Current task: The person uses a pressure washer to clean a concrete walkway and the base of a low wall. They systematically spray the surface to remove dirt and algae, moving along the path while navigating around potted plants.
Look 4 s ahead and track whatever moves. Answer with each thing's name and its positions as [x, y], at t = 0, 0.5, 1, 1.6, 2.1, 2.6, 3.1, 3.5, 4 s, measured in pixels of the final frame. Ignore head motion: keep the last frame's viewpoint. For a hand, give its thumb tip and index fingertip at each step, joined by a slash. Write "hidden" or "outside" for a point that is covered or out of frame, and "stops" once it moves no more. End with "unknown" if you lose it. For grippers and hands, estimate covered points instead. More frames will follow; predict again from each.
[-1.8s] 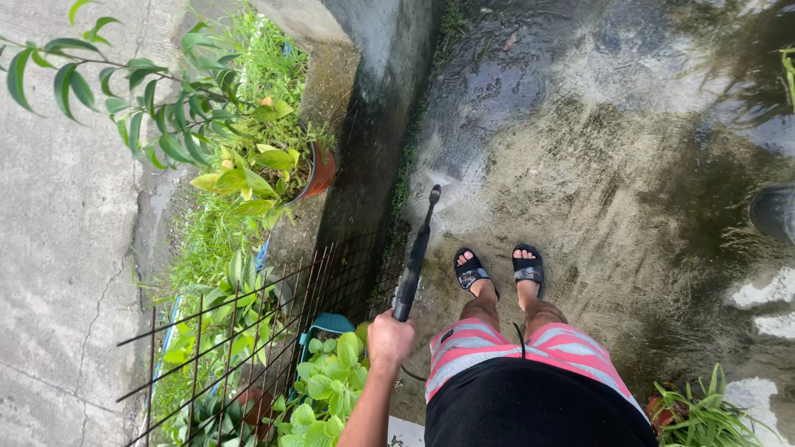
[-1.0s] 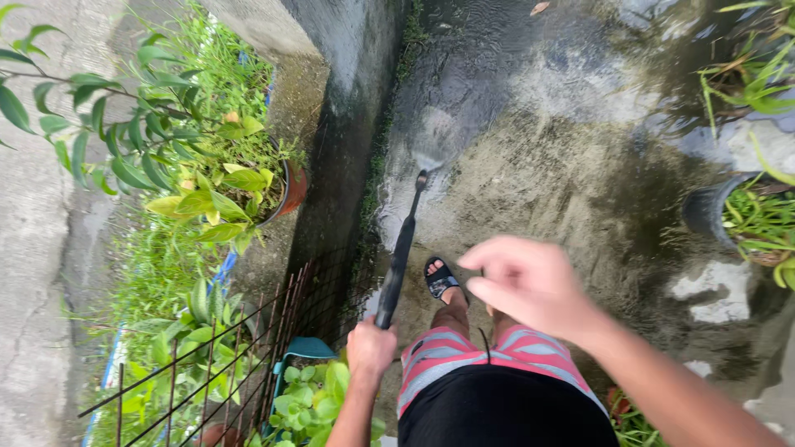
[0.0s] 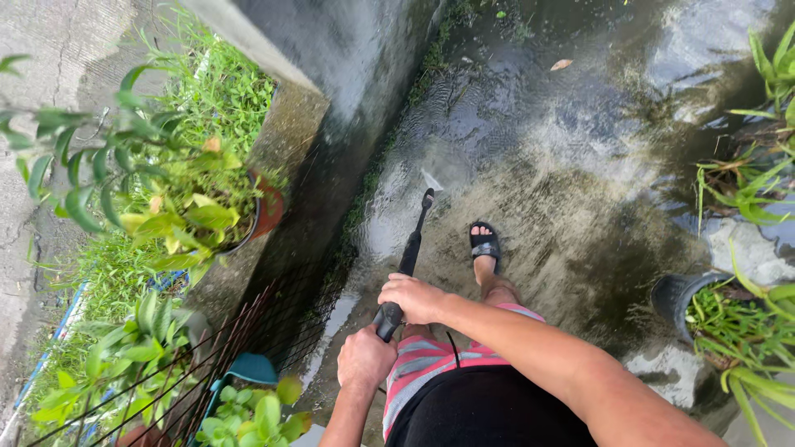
black pressure washer spray gun: [409, 257] [471, 200] [488, 204] [398, 283] [389, 260] [404, 233] [424, 195] [452, 152] [500, 113]
left hand: [391, 340]/[381, 335] [459, 268]/[443, 268] [481, 286]/[464, 285] [414, 371]/[403, 373] [390, 341]/[380, 339] [403, 309]/[392, 309] [427, 264]/[414, 266] [457, 216]/[443, 220] [497, 178]/[482, 182]
right hand: [401, 314]/[384, 305] [457, 255]/[441, 242] [477, 267]/[465, 256] [417, 341]/[392, 341] [405, 313]/[377, 306] [417, 288]/[390, 280] [435, 254]/[407, 247] [456, 215]/[432, 207] [500, 175]/[475, 166]

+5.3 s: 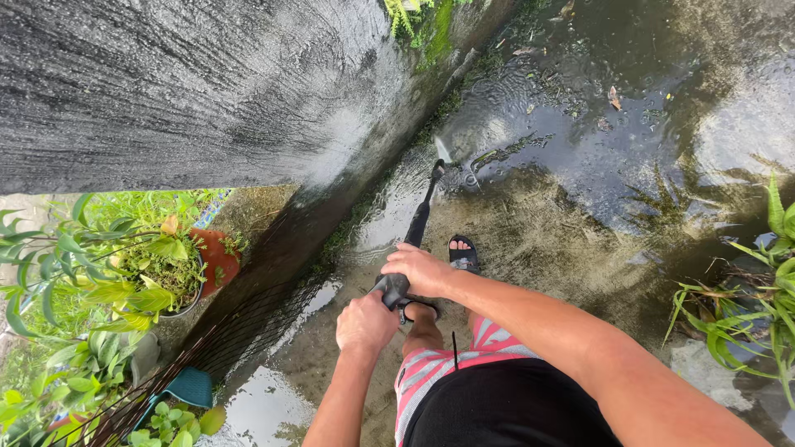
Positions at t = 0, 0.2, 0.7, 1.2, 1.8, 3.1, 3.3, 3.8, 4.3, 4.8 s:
black pressure washer spray gun: [415, 232] [413, 235] [403, 242] [423, 236] [425, 272] [498, 252] [532, 235] [602, 221] [584, 249] [611, 241]
left hand: [393, 309]/[382, 303] [394, 312]/[381, 308] [385, 324]/[374, 319] [406, 318]/[392, 312] [413, 353]/[404, 346] [488, 333]/[476, 328] [519, 315]/[504, 308] [578, 299]/[561, 290] [564, 323]/[550, 316] [583, 319]/[569, 312]
right hand: [405, 288]/[385, 273] [404, 293]/[383, 278] [398, 300]/[374, 288] [411, 292]/[394, 281] [427, 322]/[402, 312] [490, 303]/[467, 292] [515, 290]/[495, 275] [574, 275]/[553, 261] [562, 306]/[541, 289] [587, 295]/[567, 280]

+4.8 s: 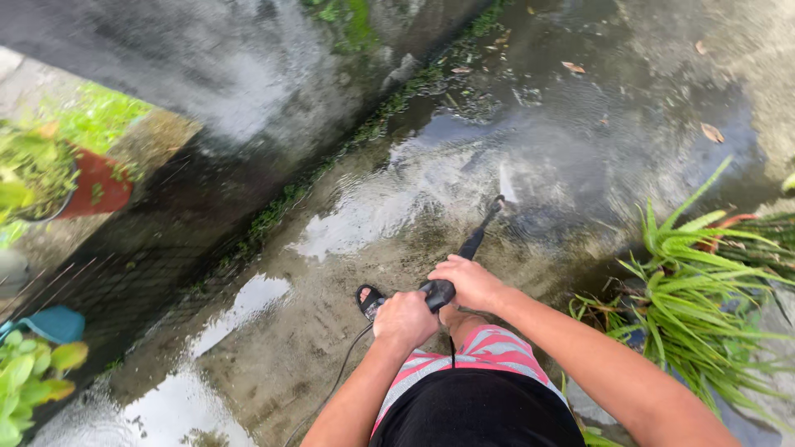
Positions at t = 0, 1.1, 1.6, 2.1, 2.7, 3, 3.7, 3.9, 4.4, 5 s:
black pressure washer spray gun: [470, 247] [335, 244] [398, 206] [404, 189] [388, 192] [368, 203] [336, 210] [333, 208] [345, 188] [379, 151]
left hand: [428, 313]/[422, 307] [301, 321]/[301, 315] [364, 277]/[358, 273] [385, 256]/[374, 254] [366, 258]/[359, 259] [352, 274]/[343, 275] [320, 277]/[312, 279] [313, 272]/[307, 275] [316, 249]/[308, 250] [345, 208]/[336, 208]
right hand: [448, 297]/[432, 280] [338, 300]/[312, 283] [388, 263]/[368, 245] [399, 250]/[375, 235] [380, 251]/[361, 243] [366, 264]/[344, 256] [342, 272]/[317, 261] [338, 269]/[315, 258] [337, 248]/[317, 234] [369, 210]/[345, 193]

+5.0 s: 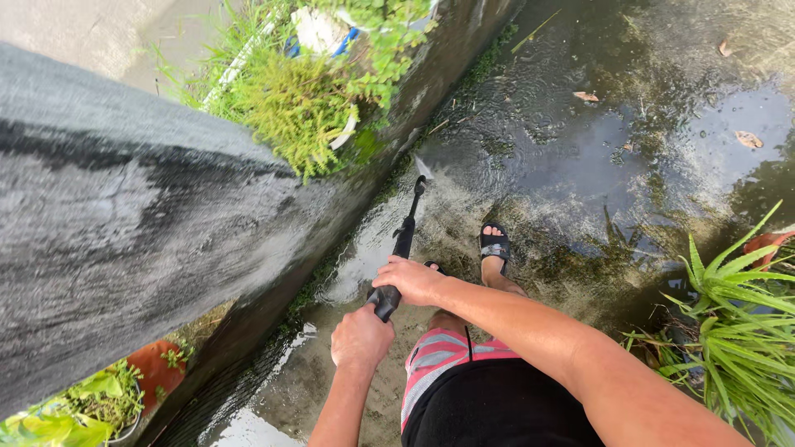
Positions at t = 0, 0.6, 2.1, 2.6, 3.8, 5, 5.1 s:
black pressure washer spray gun: [402, 242] [425, 201] [364, 261] [362, 276] [370, 297] [442, 264] [422, 261]
left hand: [385, 321]/[375, 318] [402, 274]/[390, 268] [328, 345]/[317, 340] [311, 345]/[306, 338] [318, 373]/[311, 366] [388, 336]/[379, 329] [375, 341]/[370, 325]
right hand: [404, 297]/[377, 287] [421, 254]/[393, 239] [345, 319]/[327, 312] [336, 321]/[322, 311] [336, 340]/[328, 329] [402, 316]/[389, 306] [390, 316]/[374, 310]

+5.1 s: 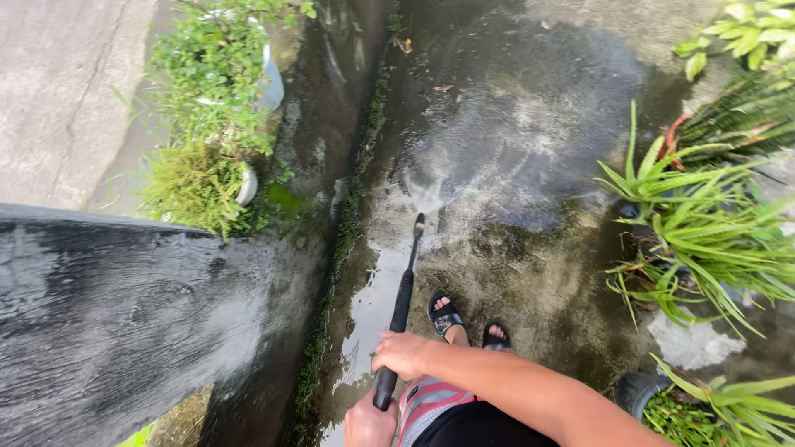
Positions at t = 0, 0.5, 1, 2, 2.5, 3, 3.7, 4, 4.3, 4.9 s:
black pressure washer spray gun: [402, 303] [390, 281] [414, 217] [445, 188] [419, 314] [443, 369] outside outside outside [398, 432]
left hand: [393, 400]/[382, 388] [395, 374]/[386, 374] [422, 295]/[411, 300] [450, 263]/[442, 269] [427, 417]/[416, 419] outside outside outside outside outside
right hand: [401, 371]/[382, 372] [399, 347]/[379, 352] [421, 280]/[403, 282] [449, 252]/[435, 251] [431, 387]/[418, 390] [467, 438]/[444, 443] outside outside outside outside

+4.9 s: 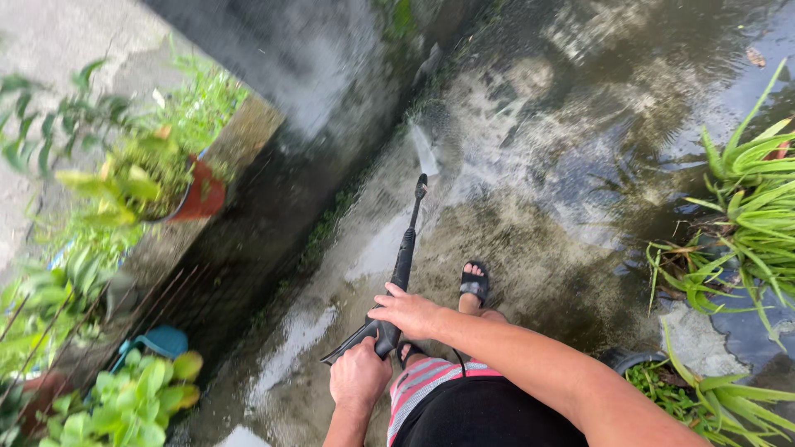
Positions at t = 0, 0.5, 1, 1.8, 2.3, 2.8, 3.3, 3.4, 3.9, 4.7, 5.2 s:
black pressure washer spray gun: [402, 266] [462, 154] [451, 114] [475, 66] outside outside outside outside outside outside [618, 46]
left hand: [384, 354]/[374, 349] [427, 226]/[416, 223] [413, 183]/[401, 184] [447, 120]/[434, 123] [503, 31]/[489, 39] outside [502, 3]/[486, 12] [486, 32]/[471, 40] outside outside [586, 65]/[575, 68]
right hand: [402, 325]/[371, 315] [443, 211]/[421, 199] [423, 175]/[408, 165] [455, 123]/[434, 111] [502, 45]/[484, 35] outside [504, 15]/[494, 7] [490, 39]/[477, 32] outside [574, 4]/outside [586, 73]/[574, 44]

